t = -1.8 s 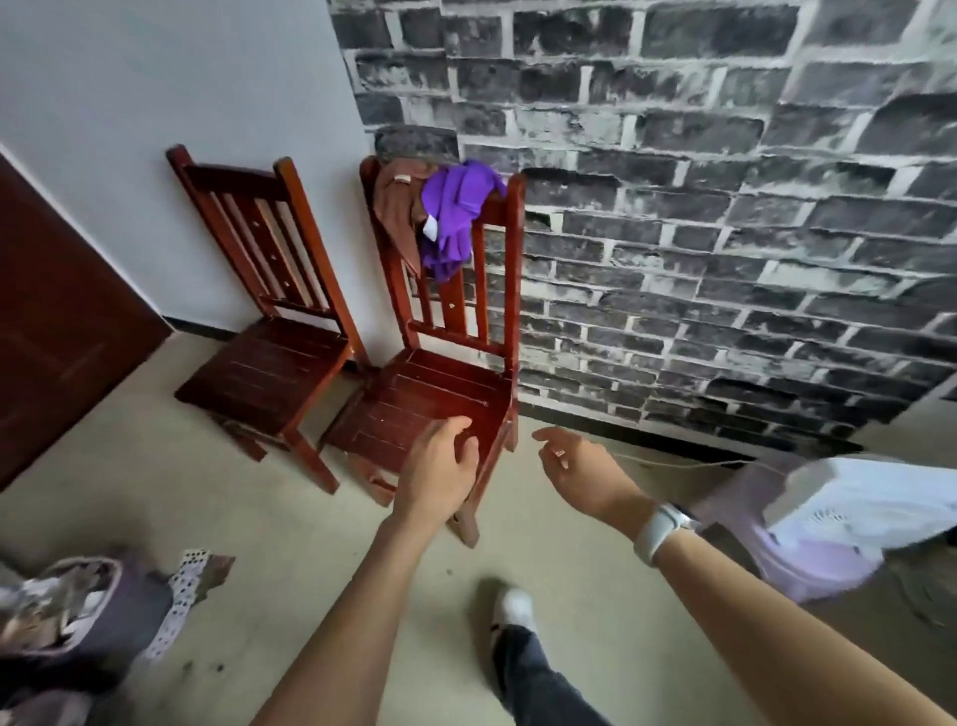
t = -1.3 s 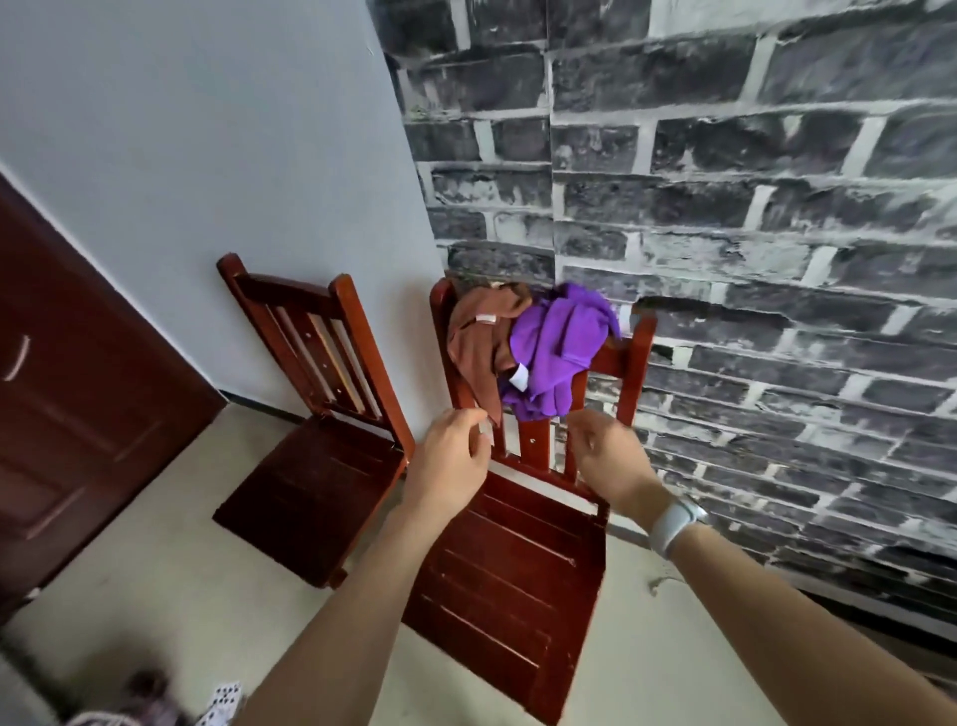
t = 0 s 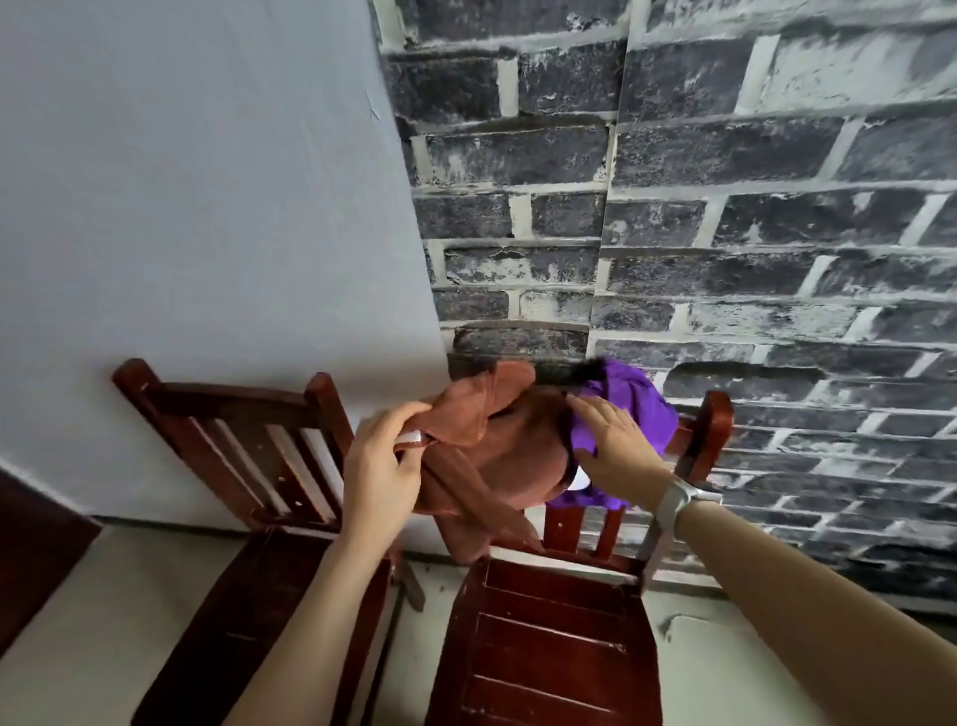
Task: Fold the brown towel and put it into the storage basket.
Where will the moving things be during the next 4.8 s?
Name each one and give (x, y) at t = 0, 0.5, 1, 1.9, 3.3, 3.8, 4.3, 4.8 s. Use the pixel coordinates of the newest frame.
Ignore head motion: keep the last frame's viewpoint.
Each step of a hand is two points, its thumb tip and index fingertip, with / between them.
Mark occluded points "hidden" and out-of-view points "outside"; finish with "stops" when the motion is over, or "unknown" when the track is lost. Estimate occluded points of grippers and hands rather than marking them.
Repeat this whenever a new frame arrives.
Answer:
brown towel: (490, 452) (437, 659) (564, 634) (551, 677) (612, 618) (619, 595) (613, 653) outside
left hand: (412, 442)/(423, 405) (417, 573)/(414, 543) (462, 547)/(468, 504) (461, 502)/(460, 481) (490, 513)/(480, 492) (481, 532)/(476, 530) (455, 534)/(457, 526) outside
right hand: (575, 448)/(565, 395) (493, 581)/(487, 593) (627, 566)/(612, 557) (576, 494)/(581, 519) (853, 483)/(847, 484) (838, 570)/(805, 539) (828, 599)/(804, 587) outside

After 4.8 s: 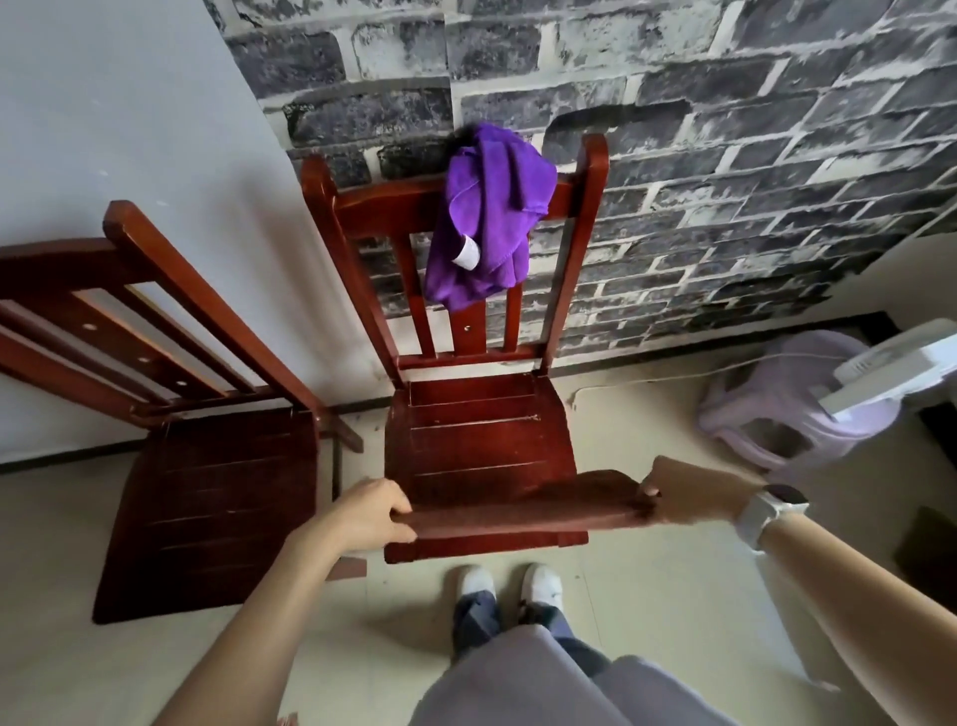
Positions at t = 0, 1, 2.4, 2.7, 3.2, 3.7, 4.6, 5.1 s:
brown towel: (531, 509) (475, 452) (481, 450) (482, 449) (481, 449) (482, 445) (479, 422) (477, 416)
left hand: (417, 532)/(408, 535) (404, 401)/(392, 392) (406, 482)/(411, 483) (423, 535)/(425, 548) (421, 548)/(420, 558) (428, 544)/(426, 553) (387, 467)/(388, 462) (342, 408)/(334, 393)
right hand: (646, 515)/(651, 523) (550, 384)/(556, 373) (581, 445)/(572, 448) (576, 499)/(573, 498) (583, 513)/(589, 526) (582, 503)/(582, 509) (589, 433)/(582, 431) (597, 363)/(593, 362)

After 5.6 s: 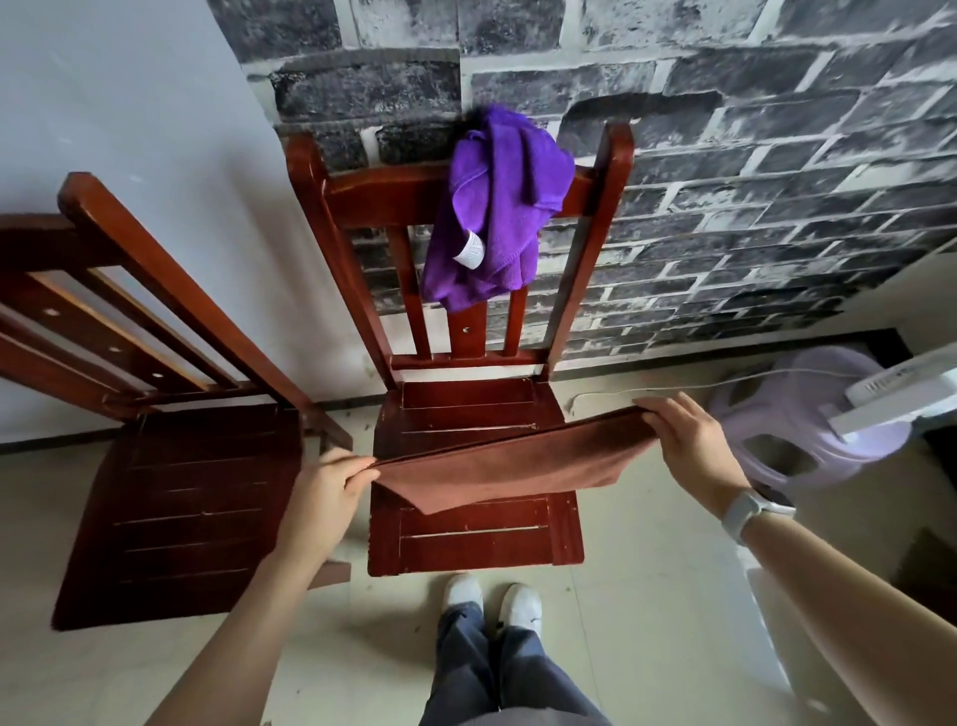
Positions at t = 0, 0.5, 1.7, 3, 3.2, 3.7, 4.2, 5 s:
brown towel: (511, 464) (494, 481) (478, 485) (479, 487) (478, 492) stops
left hand: (372, 476)/(371, 460) (348, 486)/(351, 467) (389, 429)/(383, 425) (389, 516)/(387, 518) (390, 537)/(388, 538) (386, 534)/(386, 537) (395, 554)/(390, 550) (446, 482)/(432, 454)
right hand: (648, 406)/(638, 404) (651, 455)/(635, 438) (582, 418)/(578, 415) (579, 518)/(573, 507) (579, 532)/(575, 528) (578, 536)/(571, 527) (576, 558)/(571, 554) (519, 480)/(518, 454)

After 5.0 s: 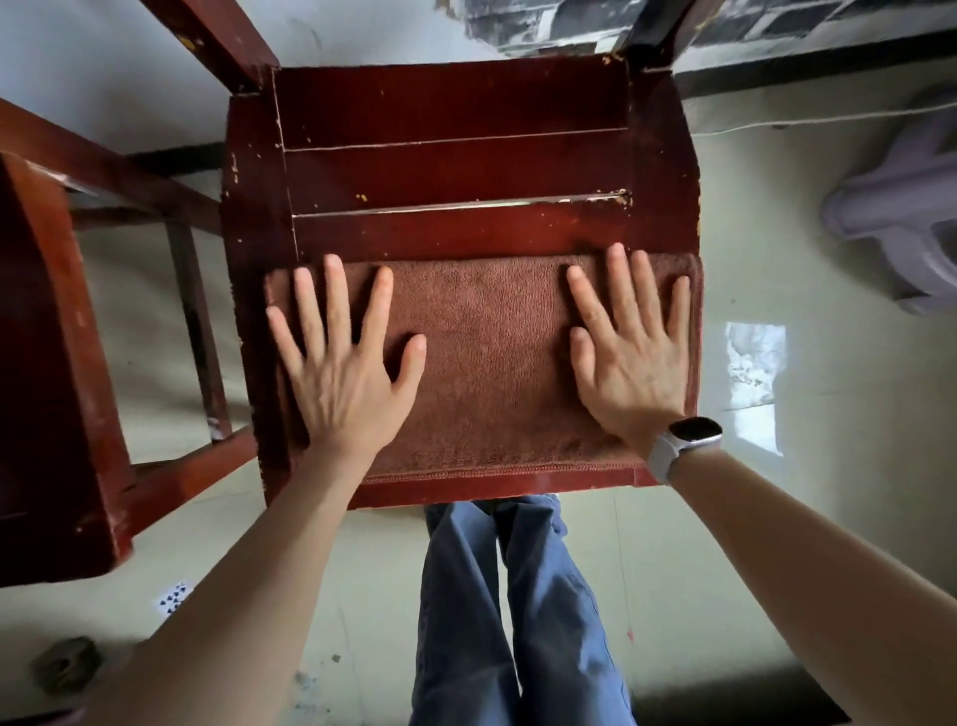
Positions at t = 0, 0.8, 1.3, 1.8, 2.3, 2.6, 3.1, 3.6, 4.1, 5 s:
brown towel: (486, 367) (486, 367) (482, 367) (481, 371) (401, 362) (409, 372) (390, 381) (411, 355) (411, 355) (401, 376)
left hand: (414, 335)/(376, 271) (497, 447)/(471, 378) (497, 448)/(467, 381) (431, 429)/(423, 393) (303, 451)/(338, 434) (323, 446)/(323, 432) (276, 469)/(284, 456) (377, 425)/(336, 377) (303, 387)/(268, 358) (300, 356)/(289, 350)
right hand: (578, 327)/(578, 267) (646, 421)/(630, 368) (678, 365)/(668, 376) (642, 361)/(632, 359) (347, 367)/(333, 365) (353, 265)/(360, 232) (281, 274)/(296, 264) (406, 369)/(370, 321) (456, 352)/(455, 308) (457, 381)/(476, 365)

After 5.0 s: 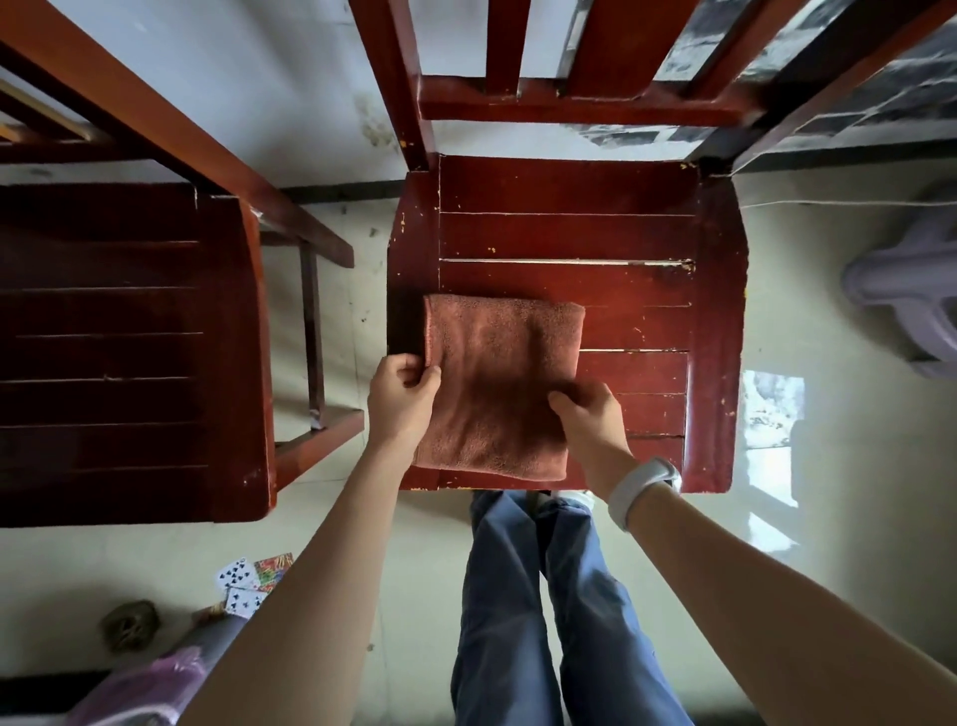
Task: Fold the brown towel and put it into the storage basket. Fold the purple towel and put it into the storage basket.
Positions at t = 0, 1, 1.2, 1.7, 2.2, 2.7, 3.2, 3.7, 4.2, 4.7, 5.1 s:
brown towel: (498, 386) outside outside outside outside outside outside outside outside hidden hidden
left hand: (437, 363)/(424, 358) outside unknown
right hand: (553, 392)/(564, 382) outside outside outside outside outside outside outside unknown

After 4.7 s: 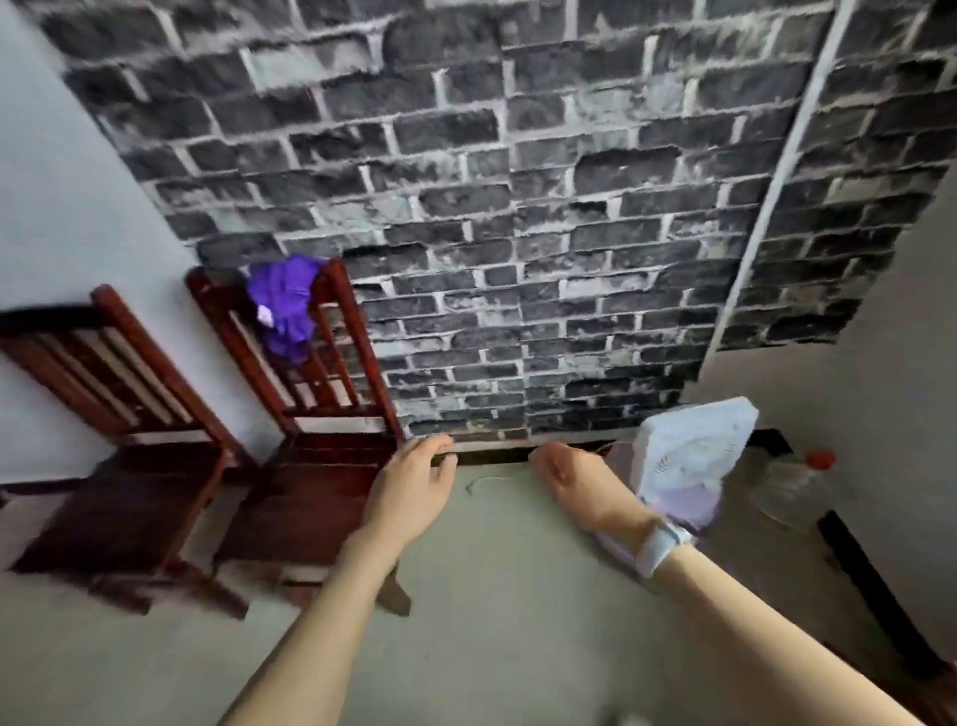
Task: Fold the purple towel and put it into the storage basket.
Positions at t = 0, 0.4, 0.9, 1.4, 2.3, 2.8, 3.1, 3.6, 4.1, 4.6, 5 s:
purple towel: (284, 302) (284, 302) (284, 302) (242, 255) (183, 306) (167, 279) (188, 291) (206, 288) (230, 293) (242, 321) (233, 320)
left hand: (450, 451)/(452, 434) (270, 418)/(274, 405) (242, 310)/(246, 303) (269, 276)/(272, 273) (217, 252)/(236, 258) (221, 286)/(226, 278) (239, 275)/(238, 284) (231, 254)/(234, 266) (237, 285)/(245, 280) (241, 299)/(244, 288) (233, 301)/(245, 301)
right hand: (540, 461)/(539, 480) (339, 412)/(341, 428) (302, 292)/(302, 290) (307, 281)/(310, 273) (244, 322)/(248, 290) (230, 228)/(232, 234) (246, 240)/(250, 252) (308, 285)/(312, 291) (341, 273)/(332, 272) (335, 302)/(357, 295) (338, 315)/(335, 311)

